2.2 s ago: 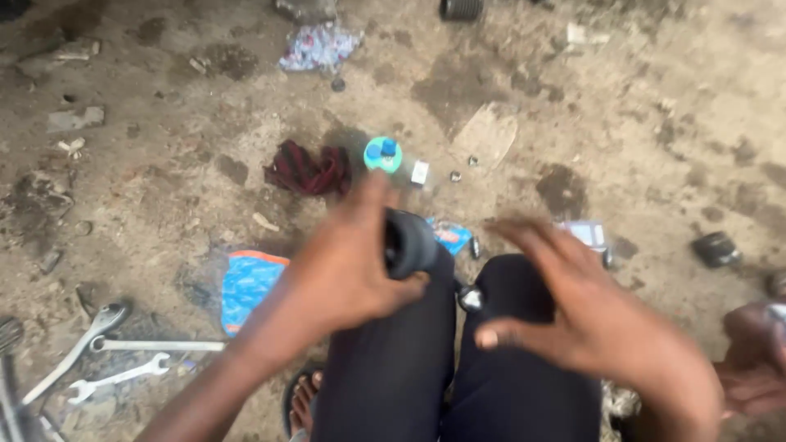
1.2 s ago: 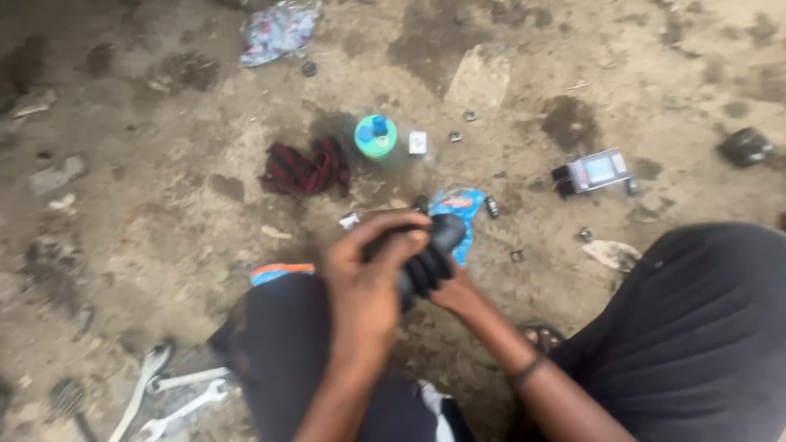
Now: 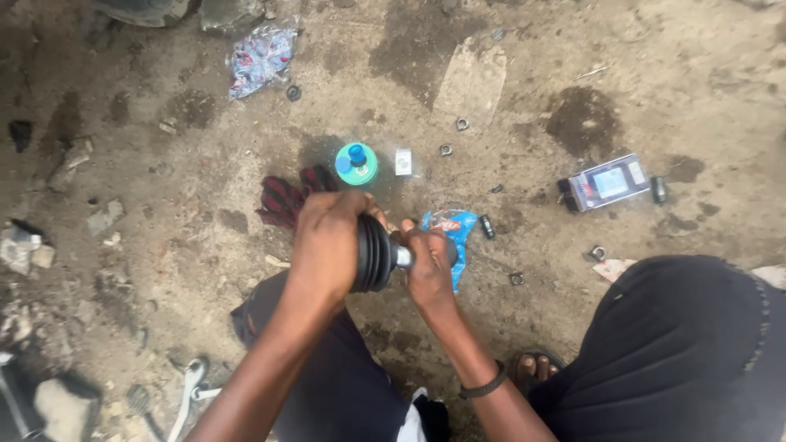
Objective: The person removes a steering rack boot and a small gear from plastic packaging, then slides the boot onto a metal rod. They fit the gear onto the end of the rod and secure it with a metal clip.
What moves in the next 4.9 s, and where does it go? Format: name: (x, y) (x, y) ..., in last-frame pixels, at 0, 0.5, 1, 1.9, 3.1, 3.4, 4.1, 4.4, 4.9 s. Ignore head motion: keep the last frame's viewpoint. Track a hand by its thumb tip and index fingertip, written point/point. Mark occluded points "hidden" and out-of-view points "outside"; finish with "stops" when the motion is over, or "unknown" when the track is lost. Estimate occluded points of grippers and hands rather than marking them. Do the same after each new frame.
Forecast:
black ribbed rubber boot: (371, 254) (388, 267) (402, 271) (385, 274) (416, 271) (420, 273) (364, 282) (362, 277) (359, 283)
metal shaft with a black boot: (424, 255) (431, 257) (434, 257) (434, 255) (434, 249) (440, 249) (430, 243) stops
left hand: (357, 200)/(376, 231) (374, 216)/(386, 244) (410, 212)/(406, 232) (374, 232)/(386, 232) (401, 228)/(401, 235) (409, 230)/(409, 232) (346, 234)/(367, 257) (346, 233)/(370, 254) (337, 242)/(362, 258)
right hand: (409, 224)/(398, 257) (412, 230)/(401, 257) (411, 236)/(409, 264) (398, 237)/(397, 267) (410, 235)/(408, 263) (415, 235)/(400, 264) (382, 237)/(381, 266) (384, 234)/(386, 268) (380, 240)/(380, 276)

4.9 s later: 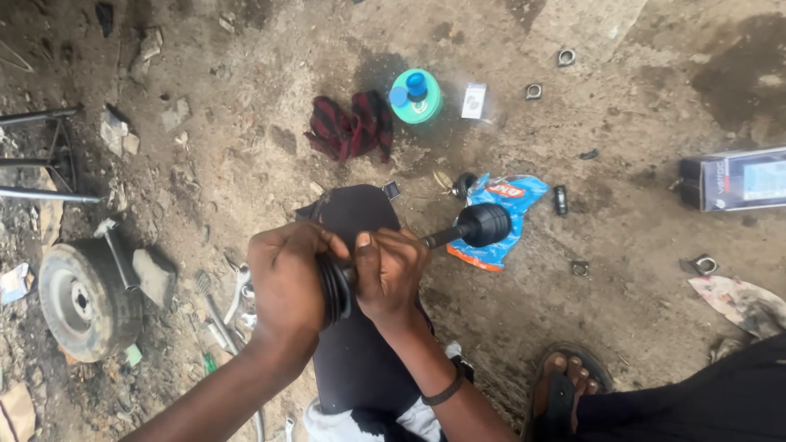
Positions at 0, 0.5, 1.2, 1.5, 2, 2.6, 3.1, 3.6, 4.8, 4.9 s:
black ribbed rubber boot: (333, 289) (342, 284) (365, 286) (350, 284) (368, 303) (369, 295) (364, 289) hidden (388, 238) (388, 207)
metal shaft with a black boot: (430, 242) (431, 238) (442, 250) (433, 242) (436, 260) (428, 243) (430, 237) (430, 237) (427, 246) (425, 222)
left hand: (311, 235)/(340, 257) (317, 236)/(343, 262) (336, 230)/(358, 256) (336, 233)/(363, 245) (345, 240)/(373, 249) (351, 242)/(376, 228) (346, 240)/(373, 243) (372, 241)/(389, 241) (336, 179)/(333, 143) (334, 152)/(343, 135)
right hand: (367, 234)/(371, 269) (372, 234)/(375, 269) (371, 239)/(375, 263) (378, 239)/(371, 264) (378, 260)/(375, 260) (372, 287)/(354, 242) (378, 275)/(373, 255) (383, 268)/(361, 263) (429, 239)/(420, 202) (438, 229)/(422, 204)

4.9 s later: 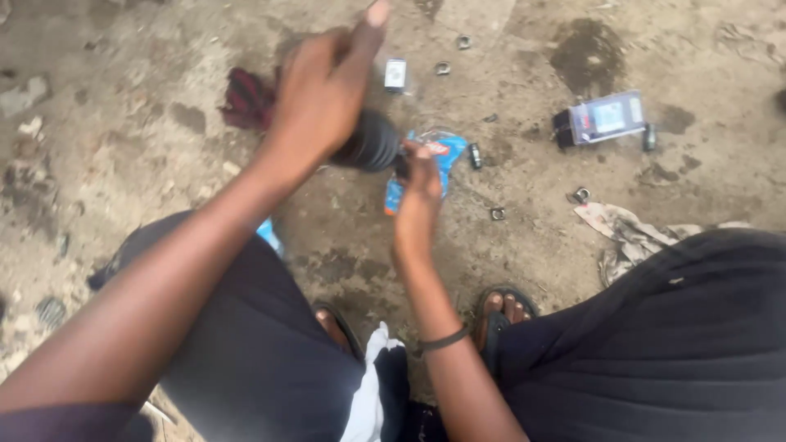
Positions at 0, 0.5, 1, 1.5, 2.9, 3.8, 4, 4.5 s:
black ribbed rubber boot: (368, 141) (350, 134) (366, 122) (338, 162) (310, 274) outside (80, 347) (219, 249)
metal shaft with a black boot: (400, 157) (382, 169) (391, 161) (376, 181) (362, 245) outside (78, 316) (239, 235)
blue and orange plastic bag: (432, 166) (432, 166) (432, 166) (432, 166) (432, 166) (432, 166) (432, 166) (409, 164)
left hand: (372, 29)/(359, 42) (370, 28)/(360, 60) (361, 23)/(338, 41) (325, 162)/(307, 141) (303, 272)/(304, 276) (55, 268)/(47, 246) (148, 306)/(151, 303) (245, 259)/(236, 254)
right hand: (417, 155)/(394, 147) (333, 165)/(393, 102) (386, 164)/(429, 143) (438, 174)/(417, 188) (510, 96)/(498, 79) outside (242, 52)/(282, 39) (405, 201)/(406, 157)

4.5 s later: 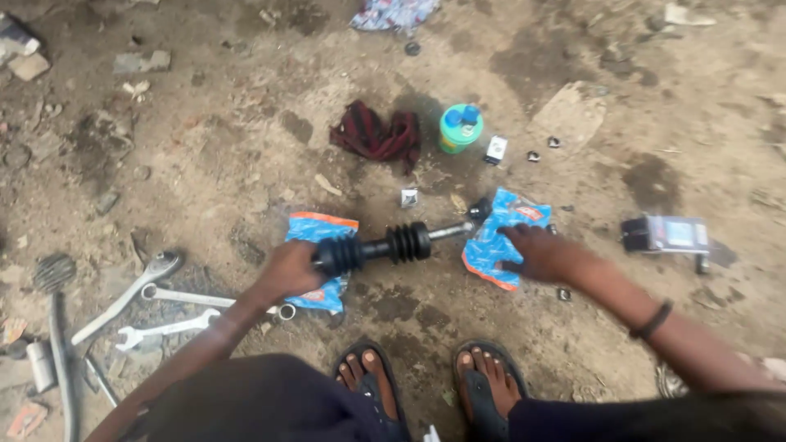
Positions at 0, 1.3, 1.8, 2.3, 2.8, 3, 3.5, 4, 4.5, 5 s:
black ribbed rubber boot: (340, 255) (362, 221) (353, 233) (360, 233) (379, 221) stops
metal shaft with a black boot: (377, 248) (394, 219) (382, 228) (387, 229) (397, 226) stops
blue and orange plastic bag: (504, 238) (412, 250) (402, 249) stops
small navy and white cardboard box: (409, 198) (409, 198) (409, 198) (409, 198) (409, 198) (409, 198) (409, 198) (409, 198) (402, 183) (435, 157)
left hand: (327, 276)/(314, 269) (334, 255)/(330, 240) (337, 255)/(335, 242) (331, 257)/(330, 245) (292, 233)/(290, 245) (474, 271)/(461, 217) (459, 199)/(434, 163) (365, 193)/(356, 183) (404, 177)/(402, 171) (425, 162)/(424, 144)
right hand: (499, 266)/(500, 232) (415, 271)/(416, 244) (394, 274)/(408, 245) (450, 261)/(451, 253) (554, 225)/(546, 225) (509, 224)/(472, 226) (487, 231)/(436, 226) (506, 178)/(501, 178) (458, 198)/(452, 195) (454, 153)/(449, 138)

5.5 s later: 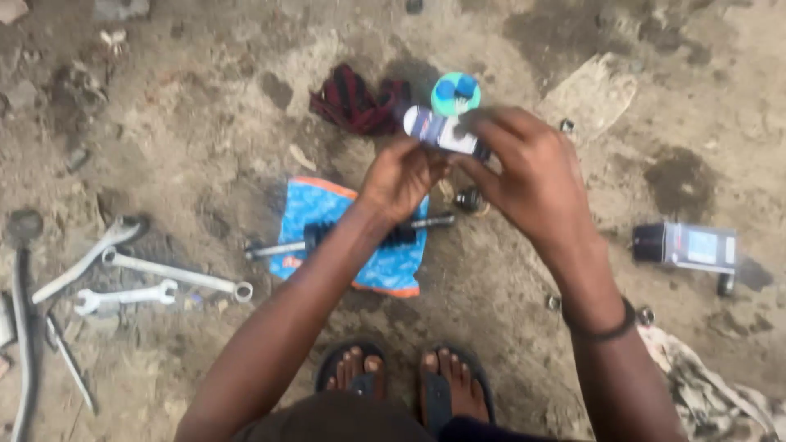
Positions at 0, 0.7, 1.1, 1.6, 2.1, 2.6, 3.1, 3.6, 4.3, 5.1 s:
small navy and white cardboard box: (447, 133) (692, 120) (657, 130) stops
small clear printed packet with a part: hidden (416, 174) (416, 184) (418, 209) (452, 219) (422, 238) (432, 233) (408, 246) (403, 238) (379, 244)
left hand: (422, 139)/(444, 138) (408, 170)/(411, 154) (405, 185)/(404, 168) (411, 188)/(415, 204) (395, 205)/(401, 211) (422, 253)/(415, 242) (410, 237)/(393, 244) (390, 238)/(382, 236) (384, 237)/(370, 202) (352, 234)/(350, 230)
right hand: (464, 159)/(470, 121) (690, 132)/(697, 122) (511, 190)/(504, 155) (428, 214)/(429, 199) (472, 215)/(468, 209) (443, 235)/(441, 227) (470, 215)/(467, 212) (422, 230)/(410, 232) (424, 230)/(425, 223) (390, 254)/(390, 247)

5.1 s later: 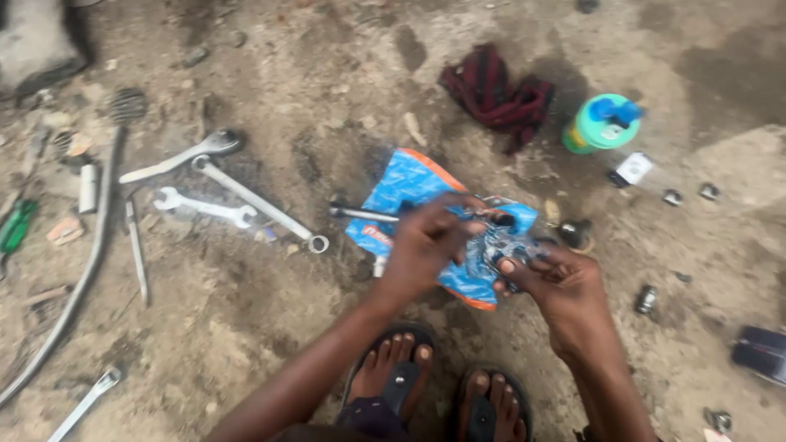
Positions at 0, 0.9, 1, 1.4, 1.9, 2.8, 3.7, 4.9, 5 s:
small clear printed packet with a part: (501, 252) (531, 235) (517, 234) (506, 224) (492, 248) (512, 256) (504, 224) (562, 251) (567, 255)
thin metal screwdriver bit: (138, 252) (138, 252) (138, 252) (138, 252) (127, 265) (230, 229) (441, 231) (486, 230) (485, 229)
left hand: (478, 233)/(475, 227) (490, 255)/(485, 248) (467, 248)/(465, 240) (135, 255)/(137, 258) (147, 283)/(143, 287) (227, 214)/(221, 184) (467, 236)/(474, 221) (512, 236)/(527, 221) (480, 227)/(499, 207)
right hand: (508, 266)/(506, 257) (546, 247)/(544, 247) (540, 243)/(541, 250) (521, 230)/(517, 216) (505, 242)/(496, 235) (526, 247)/(514, 241) (514, 217)/(515, 206) (578, 247)/(582, 235) (582, 254)/(586, 243)

